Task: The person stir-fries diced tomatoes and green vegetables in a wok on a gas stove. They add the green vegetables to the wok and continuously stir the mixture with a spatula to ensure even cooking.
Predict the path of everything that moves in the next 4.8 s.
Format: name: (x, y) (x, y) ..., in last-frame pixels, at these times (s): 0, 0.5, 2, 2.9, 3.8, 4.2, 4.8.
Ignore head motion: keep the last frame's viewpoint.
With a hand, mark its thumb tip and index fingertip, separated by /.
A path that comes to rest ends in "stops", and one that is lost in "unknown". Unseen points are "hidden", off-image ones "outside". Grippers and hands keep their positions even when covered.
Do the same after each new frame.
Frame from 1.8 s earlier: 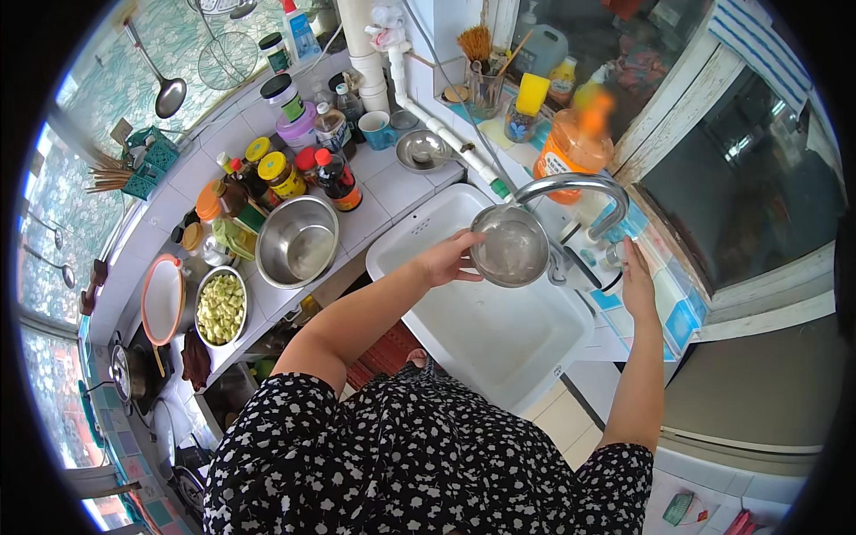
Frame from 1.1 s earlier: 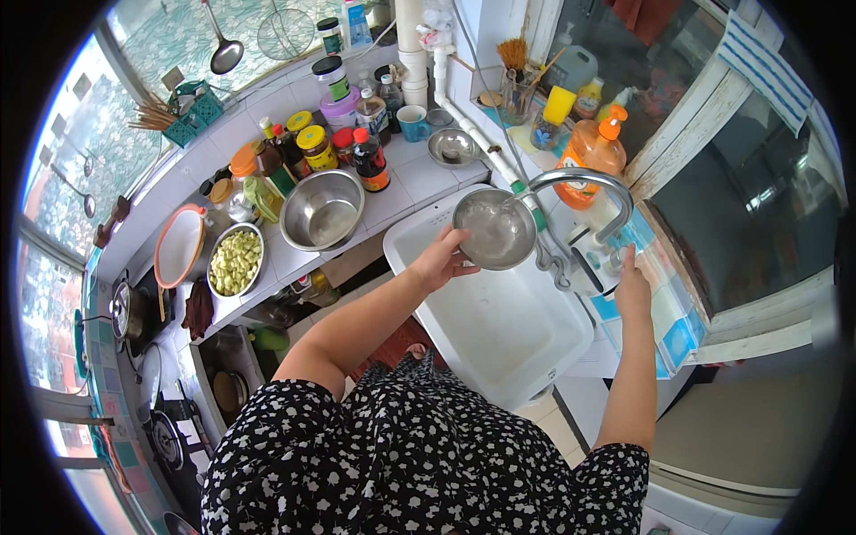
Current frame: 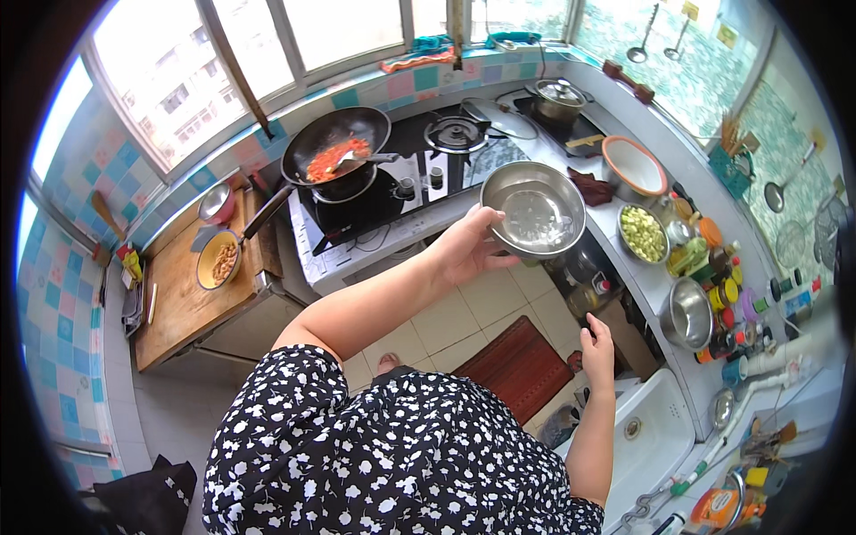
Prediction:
small steel bowl: (532, 209) (314, 153) (224, 185) (189, 289) (179, 277) stops
metal spatula: (366, 158) (366, 158) (361, 160) (341, 135) (321, 159) (335, 154) (366, 152)
left hand: (500, 214)/(508, 218) (293, 160)/(294, 155) (211, 201)/(218, 200) (186, 302)/(191, 303) (228, 241)/(226, 232) (273, 231)/(279, 224) (446, 206)/(451, 213)
right hand: (585, 330)/(588, 314) (414, 252)/(415, 234) (401, 167)/(396, 146) (370, 143)/(374, 136) (364, 157)/(367, 153) (370, 174)/(375, 166) (604, 242)/(599, 250)

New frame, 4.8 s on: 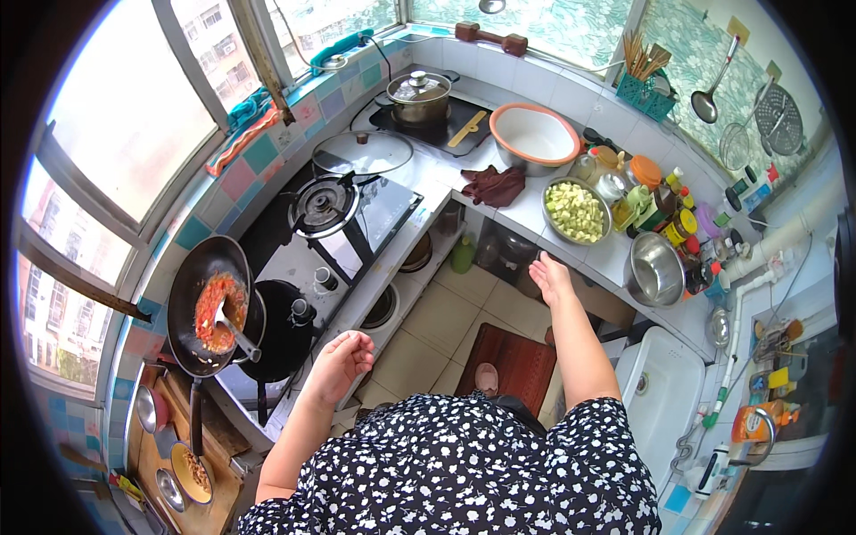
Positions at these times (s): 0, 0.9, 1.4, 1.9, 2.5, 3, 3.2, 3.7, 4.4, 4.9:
large steel basin: (576, 211) (514, 210) (277, 204) (200, 248) (185, 243) (200, 216) (208, 213) (203, 211) (180, 259) (172, 229)
metal spatula: (234, 332) (234, 332) (202, 347) (152, 403) (172, 379) (154, 367) (172, 341) (169, 348) (171, 363) (190, 348)
diced green vegetables: (575, 211) (512, 211) (265, 214) (187, 269) (201, 307) (203, 322) (202, 319) (183, 327) (194, 316) (220, 311)
left hand: (354, 335)/(365, 341) (432, 259)/(431, 249) (248, 374)/(234, 352) (180, 422)/(170, 410) (192, 409)/(188, 405) (152, 385)/(152, 387) (174, 362)/(177, 366) (172, 399)/(167, 376) (175, 399)/(170, 390) (222, 400)/(200, 374)
right hand: (542, 250)/(538, 256) (541, 251)/(526, 243) (331, 226)/(322, 224) (231, 243)/(226, 210) (216, 232)/(213, 203) (240, 223)/(234, 208) (249, 221)/(245, 201) (242, 216)/(238, 197) (225, 235)/(199, 201) (214, 225)/(204, 195)

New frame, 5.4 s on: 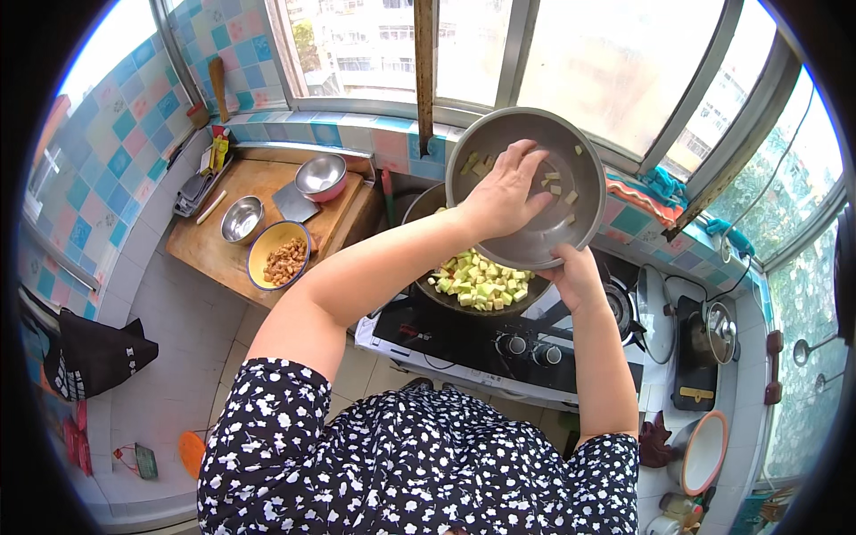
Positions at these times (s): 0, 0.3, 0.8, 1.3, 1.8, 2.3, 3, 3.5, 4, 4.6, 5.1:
large steel basin: (526, 189) (536, 194) (549, 187) (537, 181) (535, 175) (651, 275) (630, 513) (643, 518) stops
metal spatula: (445, 249) (450, 249) (460, 249) (460, 249) (460, 249) (460, 249) (460, 249) (460, 249) (427, 276) (546, 275) (513, 262)
diced green vegetables: (479, 280) (479, 280) (479, 280) (479, 280) (479, 280) (479, 280) (479, 280) (479, 280) (479, 280) (479, 280) (444, 237)
left hand: (545, 198)/(543, 154) (560, 243)/(572, 233) (519, 191)/(525, 181) (523, 167)/(522, 141) (508, 223)/(509, 215) (550, 221)/(555, 215) (650, 385)/(647, 387) (559, 306)/(558, 294) (408, 305)/(409, 295) (361, 282)/(356, 261) (362, 281)/(361, 259)
right hand: (552, 250)/(549, 225) (550, 258)/(550, 232) (570, 247)/(600, 211) (564, 240)/(597, 202) (566, 233)/(598, 200) (620, 315)/(609, 301) (603, 520)/(602, 514) (620, 457)/(614, 450) (428, 287)/(407, 298) (593, 314)/(595, 289) (557, 280)/(563, 273)

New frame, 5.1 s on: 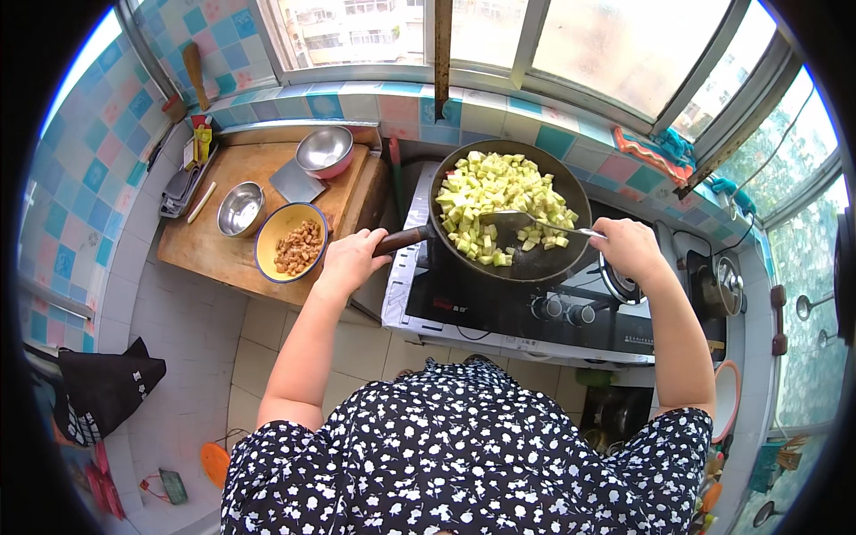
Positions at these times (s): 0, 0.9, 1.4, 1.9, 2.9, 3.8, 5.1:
metal spatula: (548, 225) (550, 198) (582, 258) (585, 201) (574, 222) (577, 255) (578, 253)
left hand: (387, 260)/(383, 236) (385, 261)/(379, 239) (387, 260)/(382, 237) (384, 259)/(378, 239) (387, 258)/(383, 236) (392, 273)/(385, 253) (397, 282)/(387, 263)
right hand: (595, 240)/(598, 233) (595, 212)/(606, 205) (630, 274)/(626, 258) (635, 214)/(639, 215) (630, 249)/(629, 230) (617, 291)/(619, 263) (599, 279)/(616, 250)

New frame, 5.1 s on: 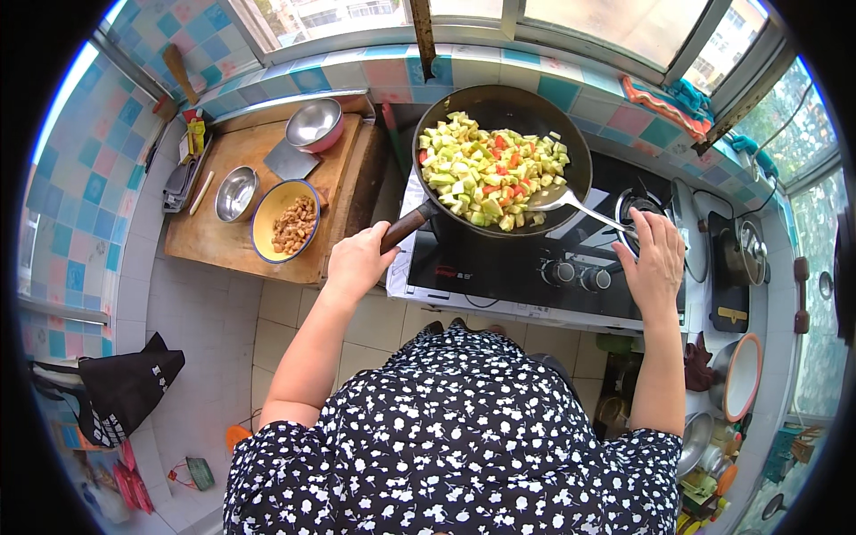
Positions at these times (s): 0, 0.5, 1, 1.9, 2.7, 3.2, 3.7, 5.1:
metal spatula: (593, 214) (594, 220) (581, 162) (559, 99) (599, 189) (554, 180) (497, 112) (601, 130)
left hand: (397, 250)/(386, 230) (400, 254)/(392, 231) (404, 254)/(392, 230) (402, 252)/(393, 234) (400, 256)/(394, 232) (406, 255)/(399, 232) stops
right hand: (617, 244)/(636, 212) (644, 247)/(649, 234) (633, 168)/(648, 174) (595, 96)/(616, 97) (675, 213)/(664, 190) (610, 199)/(605, 180) (542, 119)/(544, 111) (648, 148)/(664, 156)

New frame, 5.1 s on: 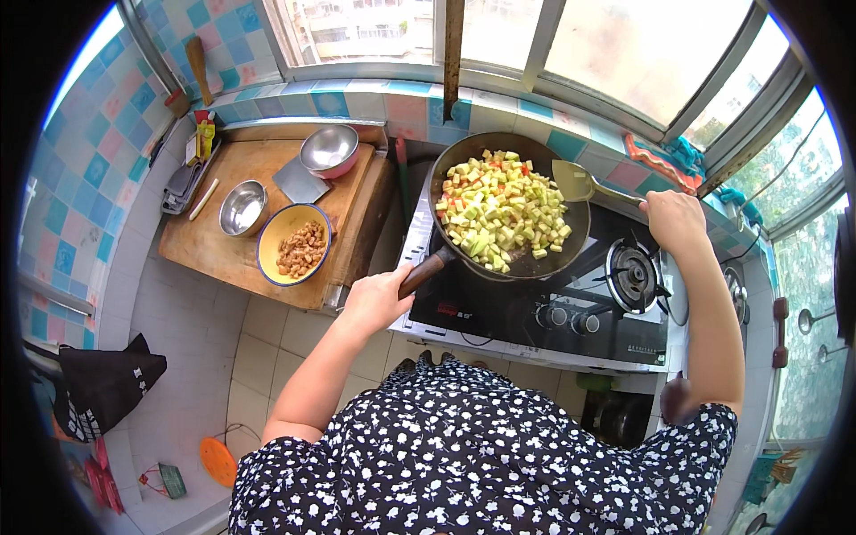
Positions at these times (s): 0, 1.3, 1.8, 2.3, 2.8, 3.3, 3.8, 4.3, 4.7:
metal spatula: (602, 189) (533, 184) (594, 240) (545, 230) (511, 158) (550, 219) (542, 240) (587, 184) (551, 190)
diced green vegetables: (502, 207) (498, 223) (498, 226) (502, 213) (502, 219) (506, 220) (501, 206) (502, 208) (497, 214)
right hand: (643, 207)/(656, 214) (570, 188)/(589, 182) (659, 267)/(655, 245) (593, 256)/(592, 243) (554, 161)/(563, 162) (610, 237)/(605, 214) (583, 265)/(586, 250) (617, 192)/(629, 198) (592, 199)/(610, 198)

